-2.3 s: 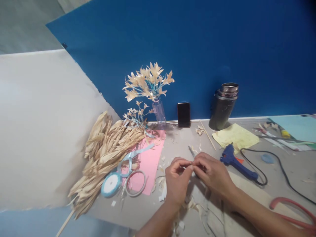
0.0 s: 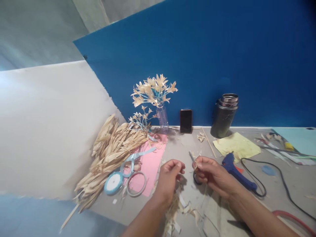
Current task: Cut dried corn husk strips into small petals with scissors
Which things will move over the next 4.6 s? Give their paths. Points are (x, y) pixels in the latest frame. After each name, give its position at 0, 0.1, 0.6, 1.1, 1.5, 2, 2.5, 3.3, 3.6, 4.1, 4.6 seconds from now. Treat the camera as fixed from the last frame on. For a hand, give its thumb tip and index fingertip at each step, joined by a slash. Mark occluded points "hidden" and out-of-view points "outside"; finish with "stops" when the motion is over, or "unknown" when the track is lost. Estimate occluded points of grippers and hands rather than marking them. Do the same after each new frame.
small dried corn husk piece: (195, 165) (194, 166) (191, 168) (191, 167) (189, 174) (195, 164) (187, 171) (186, 173) (186, 174) (188, 172) (185, 174)
left hand: (182, 163)/(183, 168) (180, 166)/(184, 167) (189, 169)/(191, 175) (193, 173)/(194, 175) (192, 173)/(191, 179) (185, 176)/(183, 181) (185, 175)/(186, 179) (189, 176)/(185, 173) (184, 177)/(185, 176) (182, 172)/(182, 177) (185, 174)/(185, 177)
right hand: (196, 164)/(198, 169) (194, 166)/(197, 170) (193, 169)/(195, 173) (191, 164)/(195, 170) (192, 171)/(188, 167) (197, 167)/(192, 165) (189, 171)/(189, 177) (188, 173)/(189, 181) (187, 174)/(190, 182) (188, 171)/(190, 178) (188, 174)/(187, 179)

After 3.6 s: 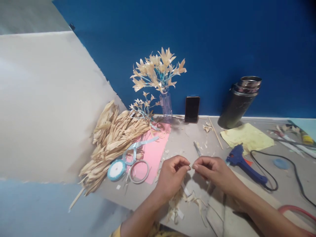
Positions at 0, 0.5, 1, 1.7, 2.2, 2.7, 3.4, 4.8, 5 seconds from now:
left hand: (189, 168)/(191, 168) (187, 163)/(187, 168) (191, 166)/(190, 168) (190, 165)/(195, 169) (191, 164)/(193, 170) (190, 164)/(191, 167) (190, 160)/(192, 165) (188, 157)/(187, 163) (183, 156)/(184, 155)
right hand: (193, 166)/(196, 174) (195, 162)/(196, 170) (194, 166)/(192, 170) (196, 166)/(194, 169) (195, 165)/(195, 171) (194, 165)/(195, 170) (194, 160)/(197, 168) (193, 163)/(192, 168) (194, 162)/(193, 168)

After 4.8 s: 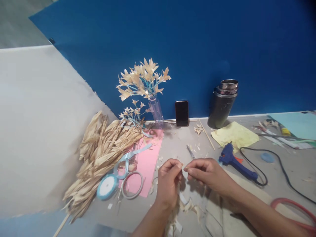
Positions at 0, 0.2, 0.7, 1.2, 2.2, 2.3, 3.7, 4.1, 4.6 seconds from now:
left hand: (181, 163)/(180, 169) (176, 162)/(177, 161) (185, 173)/(187, 163) (184, 171)/(187, 173) (179, 170)/(183, 165) (180, 170)/(184, 168) (183, 168)/(187, 165) (187, 172)/(188, 173) (184, 170)/(185, 169)
right hand: (186, 169)/(185, 175) (187, 168)/(187, 174) (188, 170)/(190, 179) (187, 171)/(191, 181) (187, 169)/(191, 177) (187, 169)/(190, 178) (186, 171)/(189, 181) (185, 176)/(188, 181) (186, 174)/(189, 182)

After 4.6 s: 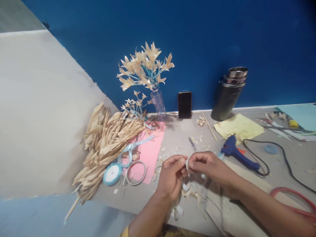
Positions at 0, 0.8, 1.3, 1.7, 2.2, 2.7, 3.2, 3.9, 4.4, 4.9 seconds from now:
small dried corn husk piece: (187, 163) (188, 165) (187, 163) (188, 165) (188, 167) (189, 165) (188, 167) (185, 172) (189, 169) (186, 168)
left hand: (186, 159)/(187, 159) (189, 164)/(189, 162) (187, 161)/(188, 163) (188, 163)/(193, 161) (190, 163)/(187, 167) (191, 168)/(190, 163) (188, 166)/(187, 168) (185, 169)/(187, 174) (194, 174)/(189, 174) (184, 167)/(185, 174)
right hand: (188, 164)/(190, 171) (187, 165)/(193, 170) (187, 164)/(188, 171) (187, 165)/(193, 175) (186, 167)/(191, 175) (187, 167)/(192, 177) (188, 168)/(190, 176) (187, 166)/(188, 170) stops

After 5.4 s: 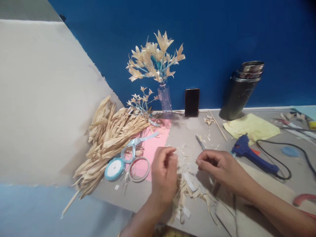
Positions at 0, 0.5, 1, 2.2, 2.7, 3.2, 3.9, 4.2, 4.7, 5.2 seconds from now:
small dried corn husk piece: (197, 163) (193, 164) (193, 167) (192, 166) (192, 166) (191, 167) (191, 168) (190, 161) (190, 162) (192, 166)
left hand: (179, 159)/(183, 162) (192, 159)/(194, 157) (192, 161)/(191, 164) (186, 159)/(187, 179) (188, 163)/(189, 173) (187, 162)/(189, 174) (175, 153)/(182, 167) (194, 170)/(192, 156) (190, 162)/(192, 158) (192, 163)/(189, 167)
right hand: (198, 162)/(201, 171) (196, 164)/(201, 176) (194, 166)/(196, 178) (196, 166)/(197, 173) (196, 167)/(194, 169) (196, 166)/(196, 173) (195, 169)/(195, 176) (194, 165)/(195, 174) (193, 166)/(193, 175) (194, 169)/(194, 177)

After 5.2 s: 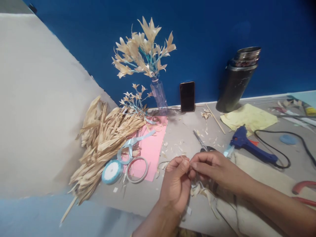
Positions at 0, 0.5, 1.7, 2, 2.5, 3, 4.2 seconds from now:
small black-handled scissors: (203, 145) (203, 145) (202, 144) (201, 149) (199, 146) (195, 147) (201, 153)
small dried corn husk piece: (190, 164) (191, 167) (182, 153) (184, 152) (181, 143) (178, 138) (190, 143)
left hand: (189, 161)/(187, 165) (191, 164)/(187, 171) (181, 151)/(178, 153) (184, 150)/(180, 154) (182, 142)/(178, 145) (178, 140)/(176, 140) (188, 139)/(187, 144)
right hand: (192, 167)/(193, 175) (194, 171)/(192, 176) (207, 156)/(211, 158) (211, 154)/(214, 153) (212, 150)/(214, 153) (207, 163)/(209, 157) (200, 148)/(199, 149)

